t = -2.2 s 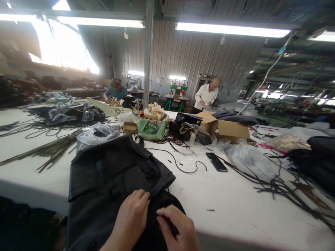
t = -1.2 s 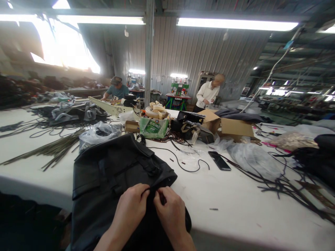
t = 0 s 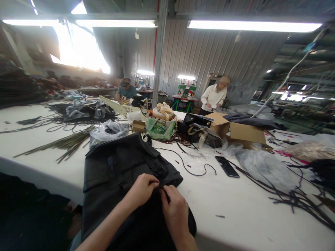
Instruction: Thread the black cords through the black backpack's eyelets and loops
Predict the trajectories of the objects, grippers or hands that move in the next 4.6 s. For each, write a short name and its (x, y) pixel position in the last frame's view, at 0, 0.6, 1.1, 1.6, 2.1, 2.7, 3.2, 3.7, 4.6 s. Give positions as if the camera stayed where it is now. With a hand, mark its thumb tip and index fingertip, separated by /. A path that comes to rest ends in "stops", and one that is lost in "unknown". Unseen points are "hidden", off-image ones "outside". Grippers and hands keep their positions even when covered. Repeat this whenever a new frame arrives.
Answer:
black drawstring cord: (160, 186) (160, 177) (164, 176) (159, 178) (160, 162) (162, 172) (154, 172) (152, 168) (157, 147)
left hand: (157, 183)/(161, 182) (147, 162)/(146, 173) (139, 172)/(131, 173) (144, 161)/(143, 166) (164, 159)/(159, 163) (170, 167)/(170, 165) (156, 159)/(158, 163) (157, 164)/(157, 160) (164, 146)/(167, 153)
right hand: (164, 189)/(160, 191) (163, 177)/(159, 185) (160, 179)/(158, 190) (159, 177)/(155, 185) (160, 170)/(155, 183) (161, 172)/(159, 188) (159, 171)/(155, 184) (154, 171)/(152, 186) (144, 198)/(133, 223)

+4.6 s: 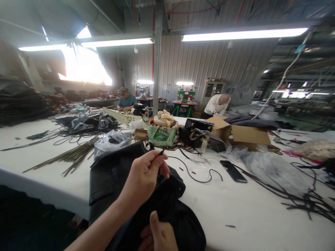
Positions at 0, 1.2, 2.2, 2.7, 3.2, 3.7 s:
black backpack: (137, 208) (141, 203) (143, 197) (134, 188) (140, 179) (149, 184)
black drawstring cord: (159, 157) (138, 167) (126, 200) (141, 198) (152, 195) (175, 193)
left hand: (165, 156)/(168, 162) (140, 163)/(144, 172) (132, 189)/(132, 194) unknown
right hand: (149, 209)/(139, 237) (163, 195)/(187, 182) (186, 189)/(179, 182) (178, 197)/(176, 186) (181, 166)/(179, 161) (177, 193)/(171, 187)

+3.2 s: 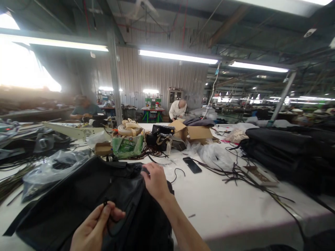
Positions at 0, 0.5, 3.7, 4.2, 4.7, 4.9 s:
black backpack: (99, 204) (126, 200) stops
black drawstring cord: (108, 220) (136, 206) hidden (118, 205) (125, 211) (121, 206)
left hand: (118, 205)/(118, 205) (139, 205)/(139, 223) unknown
right hand: (143, 174)/(141, 169) (137, 205)/(131, 201) (46, 159)/(52, 157) (121, 179)/(123, 175) (125, 232)/(120, 226) (126, 214)/(119, 201)

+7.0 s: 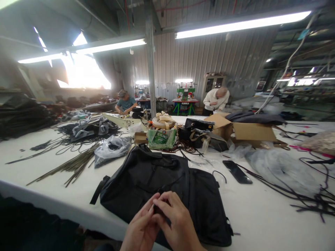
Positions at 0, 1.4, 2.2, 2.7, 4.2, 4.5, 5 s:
black drawstring cord: (156, 202) (165, 184) (167, 169) (177, 173) (187, 163) (183, 170) (180, 173)
small black cord lock: hidden (156, 212) (166, 190) (174, 174) (173, 173) (174, 174) (176, 173)
left hand: (154, 207)/(157, 196) (158, 217)/(160, 207) (166, 192)/(170, 189) (175, 174)/(177, 175) (176, 172)/(174, 174) (176, 173)/(175, 175) (179, 173)/(176, 173)
right hand: (159, 214)/(151, 202) (168, 178)/(163, 179) (171, 167)/(166, 167) (178, 174)/(173, 171) (190, 165)/(185, 162) (185, 170)/(181, 169) (182, 174)/(179, 173)

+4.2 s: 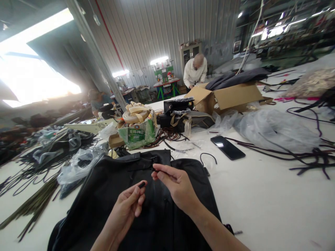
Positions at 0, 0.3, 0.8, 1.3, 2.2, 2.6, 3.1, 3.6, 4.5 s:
black drawstring cord: (153, 169) (151, 180) (151, 183) (153, 184) (157, 220) (154, 227) (151, 218) (150, 226) (152, 228)
small black cord lock: (141, 185) (142, 187) (145, 184) (148, 184) (150, 185) (146, 184) (145, 187) stops
left hand: (142, 186)/(147, 184) (142, 188)/(147, 185) (145, 186)/(148, 182) (150, 186)/(152, 180) (153, 188)/(152, 180) (148, 187)/(147, 179) (146, 190)/(147, 182) (148, 191)/(148, 184) (146, 193)/(148, 185)
right hand: (157, 172)/(153, 166) (154, 179)/(149, 179) (153, 183)/(149, 184) (156, 184)/(153, 187) (155, 184)/(153, 188) (153, 186)/(146, 185) (151, 189)/(148, 191) (152, 190)/(149, 192) (150, 189)/(147, 194)

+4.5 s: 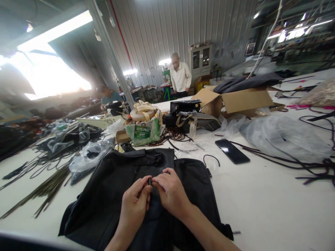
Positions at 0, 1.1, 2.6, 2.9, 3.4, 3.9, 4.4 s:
black drawstring cord: (154, 216) (151, 181) (149, 189) (150, 189) (149, 190) (148, 192) (148, 193)
small black cord lock: (150, 182) (135, 180) (145, 186) stops
left hand: (151, 185)/(152, 179) (135, 182)/(139, 176) (146, 189)/(149, 182) (148, 189)/(150, 182) stops
right hand: (154, 182)/(151, 187) (157, 211)/(154, 218) (151, 193)/(148, 192) (151, 192)/(149, 191) (151, 193)/(148, 191) (150, 195)/(147, 188) (150, 194)/(147, 194)

